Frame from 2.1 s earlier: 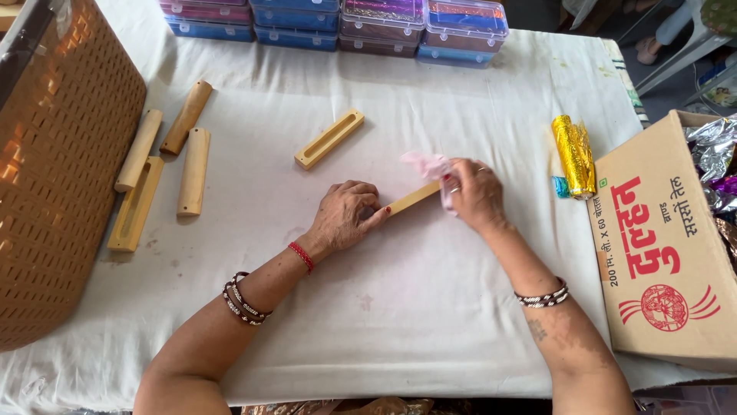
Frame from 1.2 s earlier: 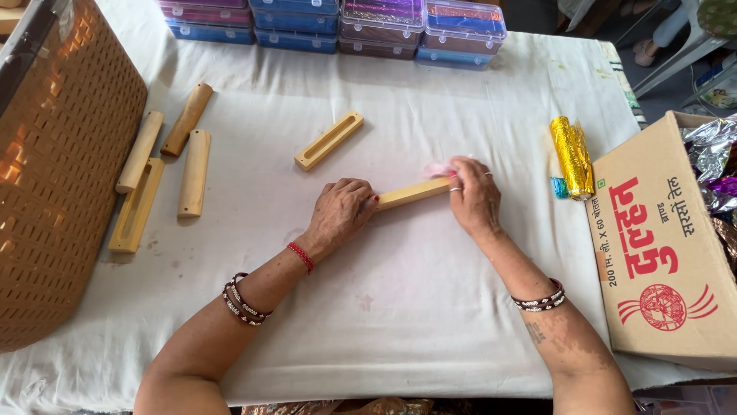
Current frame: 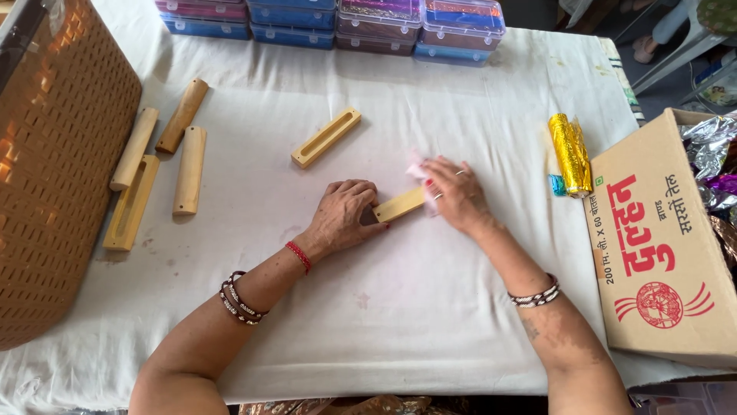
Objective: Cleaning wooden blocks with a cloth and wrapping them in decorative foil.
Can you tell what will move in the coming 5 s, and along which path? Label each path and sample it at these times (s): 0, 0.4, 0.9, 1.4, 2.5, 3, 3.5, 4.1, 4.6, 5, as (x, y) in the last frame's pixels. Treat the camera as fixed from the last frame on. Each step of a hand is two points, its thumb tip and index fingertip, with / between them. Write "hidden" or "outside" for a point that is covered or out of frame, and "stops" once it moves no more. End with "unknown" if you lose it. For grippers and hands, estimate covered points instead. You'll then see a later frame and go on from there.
pink cloth: (425, 181) (404, 190) (441, 177) (439, 178) (407, 190) (387, 206) (430, 187) (448, 174) (425, 188) (441, 187)
left hand: (385, 229)/(372, 209) (384, 228)/(370, 209) (385, 230)/(370, 212) (384, 230)/(369, 212) (384, 228)/(369, 209) (380, 216)/(375, 210) (379, 206)/(370, 191) (378, 210)/(371, 198) (370, 197)/(364, 199) (378, 219)/(369, 194)
right hand: (429, 185)/(426, 167) (417, 191)/(418, 178) (444, 178)/(449, 168) (441, 185)/(440, 180) (412, 202)/(409, 193) (417, 210)/(396, 197) (440, 181)/(443, 162) (458, 177)/(451, 156) (427, 200)/(424, 162) (453, 201)/(445, 162)

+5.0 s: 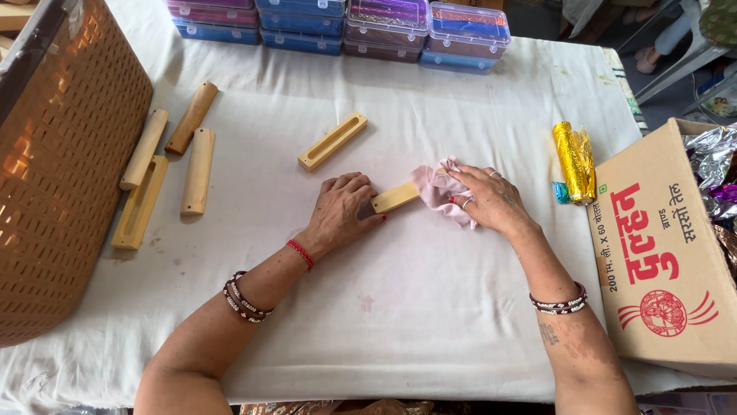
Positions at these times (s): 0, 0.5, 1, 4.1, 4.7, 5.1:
slotted wooden block: (407, 193) (421, 188) (392, 208) (402, 189) (401, 192) (419, 186)
pink cloth: (443, 190) (383, 216) (421, 189) (432, 173) (435, 172) (378, 210)
left hand: (381, 221)/(372, 196) (373, 227)/(378, 198) (385, 223)/(378, 207) outside (394, 219)/(376, 196) (399, 231)/(389, 191)
right hand: (455, 204)/(448, 166) (406, 214)/(395, 189) (424, 199)/(437, 175) (454, 176)/(454, 160) (458, 175)/(456, 163) (410, 221)/(387, 191)

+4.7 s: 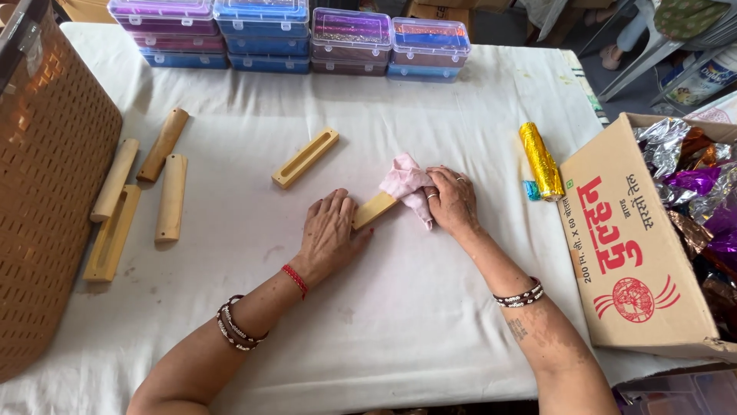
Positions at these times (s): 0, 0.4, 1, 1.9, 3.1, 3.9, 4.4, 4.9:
slotted wooden block: (377, 205) (394, 198) (407, 197) (388, 207) stops
slotted wooden block: (306, 157) (306, 157) (306, 157) (306, 157) (379, 199) (382, 201) (384, 205) (390, 201)
pink cloth: (409, 183) (353, 225) (361, 218) (451, 169) stops
left hand: (370, 232)/(351, 211) (375, 245)/(363, 205) (370, 242)/(363, 210) (319, 187)/(297, 158) (359, 230)/(356, 210) (356, 226)/(354, 187) (359, 230)/(370, 197) (370, 220)/(364, 185)
right hand: (431, 185)/(428, 173) (386, 234)/(361, 206) (377, 225)/(373, 200) (393, 216)/(387, 190) (390, 213)/(387, 186) (390, 218)/(394, 189) (392, 224)/(389, 196) (411, 197)/(403, 177)

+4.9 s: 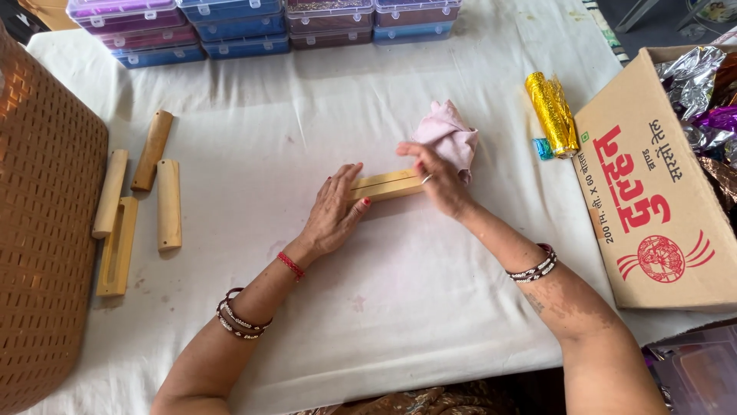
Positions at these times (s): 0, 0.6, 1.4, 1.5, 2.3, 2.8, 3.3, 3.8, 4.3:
slotted wooden block: (389, 188) (389, 187) (385, 190) (385, 190) (377, 190) (389, 186) (411, 177) (384, 200) (392, 195)
slotted wooden block: (387, 178) (387, 177) (382, 180) (382, 178) (375, 181) (385, 177) (405, 167) (375, 193) (384, 186)
pink cloth: (447, 138) (447, 138) (447, 138) (447, 138) (447, 138) (452, 127) (362, 203) (388, 174) (422, 164)
left hand: (369, 200)/(359, 164) (354, 206)/(369, 168) (361, 214)/(342, 184) (365, 215)/(342, 176) (357, 206)/(340, 183) (360, 217)/(344, 197) (370, 223)/(356, 193) (373, 226)/(351, 204) (375, 225)/(351, 208)
right hand: (409, 171)/(399, 151) (395, 196)/(391, 166) (436, 144)/(438, 128) (426, 151)/(426, 132) (388, 195)/(386, 166) (457, 149)/(462, 125) (369, 213)/(361, 194) (383, 188)/(385, 170) (427, 152)/(427, 143)

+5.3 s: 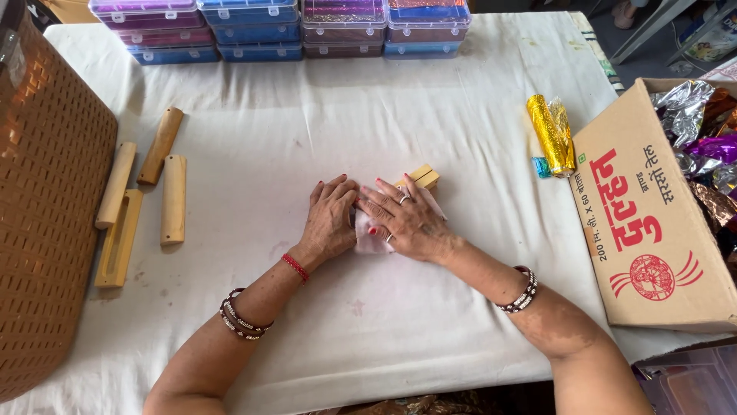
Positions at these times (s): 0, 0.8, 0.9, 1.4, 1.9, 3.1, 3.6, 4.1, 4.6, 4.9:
slotted wooden block: (415, 189) (392, 196) (392, 196) (391, 195) (402, 197) (383, 212) (401, 200) (402, 203) (412, 192) (398, 204)
slotted wooden block: (409, 179) (389, 186) (389, 186) (388, 183) (396, 188) (376, 205) (396, 191) (397, 193) (408, 182) (393, 195)
pink cloth: (380, 226) (452, 157) (452, 157) (452, 157) (452, 180) (429, 180) (461, 181) (383, 201) (377, 205) (419, 177)
left hand: (362, 220)/(357, 197) (364, 219)/(352, 192) (363, 217)/(351, 192) (364, 215)/(350, 182) (376, 225)/(359, 207) (376, 232)/(358, 212) (377, 234)/(358, 217) (379, 241)/(362, 215) (379, 241)/(369, 199) (378, 237)/(359, 215)
right hand: (373, 229)/(359, 203) (404, 202)/(398, 169) (407, 201)/(402, 172) (403, 197)/(404, 168) (447, 163)/(445, 154) (381, 220)/(375, 184) (451, 197)/(449, 166) (374, 219)/(366, 188) (376, 215)/(378, 197) (428, 174)/(424, 158)

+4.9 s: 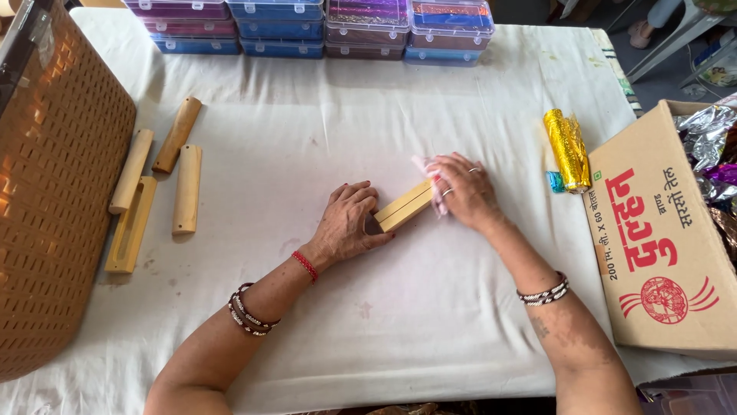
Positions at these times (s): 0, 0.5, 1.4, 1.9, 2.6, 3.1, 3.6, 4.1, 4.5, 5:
slotted wooden block: (412, 207) (411, 208) (415, 205) (412, 208) (406, 193) stops
slotted wooden block: (408, 198) (406, 198) (408, 195) (407, 198) (404, 183) stops
pink cloth: (435, 182) (388, 207) (437, 173) (422, 180) (451, 166) (451, 166) (478, 153) (467, 158) stops
left hand: (390, 239)/(372, 216) (391, 239)/(380, 204) (390, 238)/(372, 214) (390, 238)/(371, 214) (370, 207)/(365, 180) (376, 212)/(370, 174) (378, 205)/(368, 159) (371, 186)/(348, 146) (341, 170)/(312, 138) (352, 178)/(326, 144)
right hand: (443, 180)/(440, 163) (394, 229)/(389, 185) (440, 182)/(436, 163) (429, 187)/(425, 166) (418, 204)/(420, 172) (416, 205)/(419, 174) (451, 168)/(457, 153) (453, 169)/(469, 134) (470, 162)/(492, 131) (464, 165)/(482, 134)

